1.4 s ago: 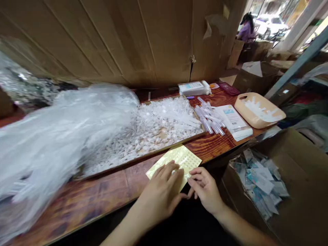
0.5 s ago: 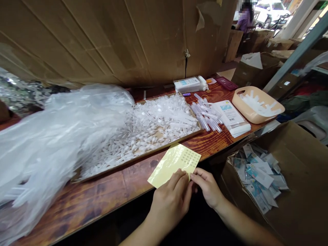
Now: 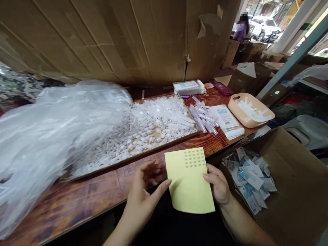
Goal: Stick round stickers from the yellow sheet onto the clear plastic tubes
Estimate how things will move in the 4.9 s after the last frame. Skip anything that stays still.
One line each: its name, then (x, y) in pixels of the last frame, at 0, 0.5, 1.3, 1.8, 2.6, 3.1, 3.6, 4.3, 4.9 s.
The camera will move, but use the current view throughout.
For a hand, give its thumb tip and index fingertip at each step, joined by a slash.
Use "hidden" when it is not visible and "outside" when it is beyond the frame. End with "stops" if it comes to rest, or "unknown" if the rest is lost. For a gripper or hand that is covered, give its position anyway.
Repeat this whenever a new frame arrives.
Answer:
yellow sticker sheet: (189, 180) (171, 188) (167, 185) (159, 180) (158, 181) (161, 181) (177, 165) (179, 160) (180, 158)
left hand: (167, 178)/(156, 163) (170, 182)/(174, 167) (164, 175)/(167, 163) (166, 173)/(161, 166) (165, 176)/(153, 171) (163, 170)/(156, 163) (166, 132)/(169, 130) (179, 116)/(183, 114) (157, 149)/(162, 166)
right hand: (203, 175)/(198, 176) (188, 180)/(192, 183) (184, 175)/(187, 178) (172, 176)/(162, 172) (170, 173)/(165, 176) (174, 168)/(168, 170) (184, 155)/(180, 158) (184, 151)/(180, 152) (165, 185)/(161, 190)

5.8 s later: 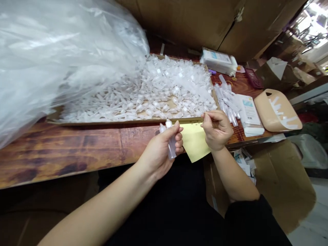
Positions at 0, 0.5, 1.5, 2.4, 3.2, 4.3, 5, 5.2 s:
yellow sticker sheet: (195, 140) (195, 140) (195, 140) (195, 140) (189, 151) (186, 144) stops
clear plastic tube: (208, 132) (224, 126) stops
clear plastic tube: (171, 137) (178, 143) (177, 145) (239, 97) hidden hidden hidden hidden
clear plastic tube: (168, 143) (175, 152) (176, 153) (185, 150) (181, 162) stops
left hand: (179, 124)/(181, 131) (180, 128)/(183, 139) (180, 132)/(180, 142) (203, 133)/(205, 149) (186, 153)/(187, 146) (182, 153)/(185, 145) stops
right hand: (205, 115)/(203, 114) (189, 168)/(188, 173) (189, 162)/(177, 155) (243, 105)/(248, 101) (195, 144)/(189, 140) (189, 158)/(185, 156) stops

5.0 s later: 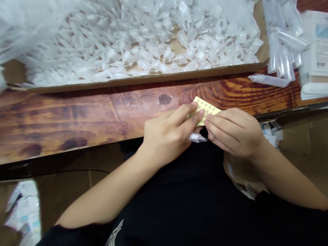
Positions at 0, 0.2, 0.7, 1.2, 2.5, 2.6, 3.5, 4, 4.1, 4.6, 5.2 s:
yellow sticker sheet: (205, 113) (205, 113) (213, 126) (215, 106) (215, 106) (215, 106) (215, 106) (212, 126) (210, 128) (204, 115) (205, 114)
clear plastic tube: (196, 138) (197, 138) (196, 116) (166, 121) (165, 122) (171, 118) outside hidden hidden hidden hidden
left hand: (199, 123)/(202, 113) (197, 123)/(202, 113) (209, 117)/(209, 97) (175, 80)/(170, 101) unknown
right hand: (210, 132)/(204, 132) (210, 131)/(203, 131) (224, 114)/(216, 115) (203, 153)/(194, 162) (187, 152)/(161, 146) (185, 152)/(161, 142) outside (218, 116)/(209, 109) (217, 119)/(208, 113) (211, 124)/(210, 122) (213, 128)/(207, 129)

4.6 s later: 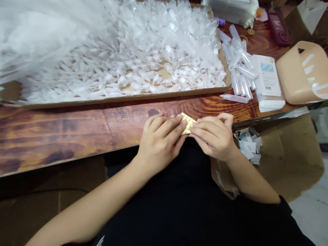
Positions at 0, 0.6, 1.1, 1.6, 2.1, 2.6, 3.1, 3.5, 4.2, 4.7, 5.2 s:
yellow sticker sheet: (188, 126) (188, 125) (189, 124) (195, 136) (193, 124) (193, 124) (193, 124) (193, 124) (193, 124) (193, 124) (194, 131)
clear plastic tube: (235, 98) (235, 98) (235, 98) (235, 98) (242, 101) (213, 127) (190, 155) (185, 153) (183, 147) (185, 155) (278, 62)
left hand: (186, 133)/(188, 125) (185, 135)/(187, 125) (186, 134)/(189, 127) (192, 131)/(189, 117) (236, 95)/(234, 97) (217, 126)/(224, 128) (189, 155)/(184, 168) (181, 154)/(178, 164) (181, 148)/(180, 159) (197, 160)/(185, 167) (186, 119)/(192, 111)
right hand: (192, 133)/(191, 132) (194, 137)/(188, 137) (194, 137)/(188, 139) (208, 127)/(203, 128) (221, 127)/(213, 127) (262, 143)/(287, 144) (200, 161)/(197, 169) (199, 165)/(193, 164) (194, 163)/(185, 156) (193, 169)/(193, 176) (277, 74)/(287, 75)

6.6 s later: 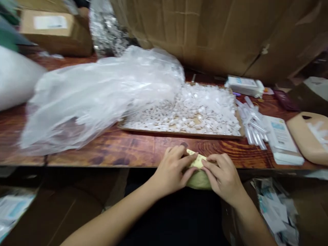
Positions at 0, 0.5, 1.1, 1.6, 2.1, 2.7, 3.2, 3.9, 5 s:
yellow sticker sheet: (198, 171) (197, 162) (197, 163) (199, 162) (199, 163) (200, 163) (201, 163) (205, 174) (228, 156)
left hand: (197, 166)/(199, 155) (197, 164)/(196, 163) (195, 164)/(197, 162) (196, 164)/(196, 162) (194, 165)/(196, 161) (193, 166)/(199, 163) (192, 168)/(198, 163) (202, 168)/(203, 154) (201, 131)/(188, 125)
right hand: (207, 166)/(202, 162) (204, 168)/(198, 165) (200, 167)/(198, 167) (200, 167)/(199, 172) (201, 167)/(198, 169) (199, 170)/(198, 171) (199, 170)/(197, 171) (210, 171)/(204, 166) (231, 160)/(228, 159)

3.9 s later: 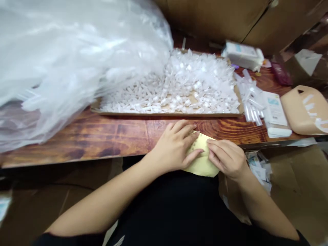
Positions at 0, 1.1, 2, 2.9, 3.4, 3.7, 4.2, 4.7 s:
yellow sticker sheet: (203, 156) (226, 136) (226, 136) (226, 136) (228, 134) (226, 134) (211, 146) (201, 156)
clear plastic tube: hidden (200, 108) (169, 167) (181, 169) (272, 110) (263, 95) hidden hidden
left hand: (202, 151)/(201, 136) (206, 109)/(187, 102) (164, 171)/(179, 163) (179, 173)/(184, 169) (211, 141)/(211, 127) (221, 133)/(222, 131) (209, 143)/(208, 135) (206, 146)/(209, 139)
right hand: (210, 152)/(204, 149) (234, 140)/(233, 139) (181, 180)/(170, 175) (185, 182)/(183, 174) (272, 119)/(278, 117) (264, 99)/(267, 97) (218, 145)/(216, 139) (212, 146)/(209, 138)

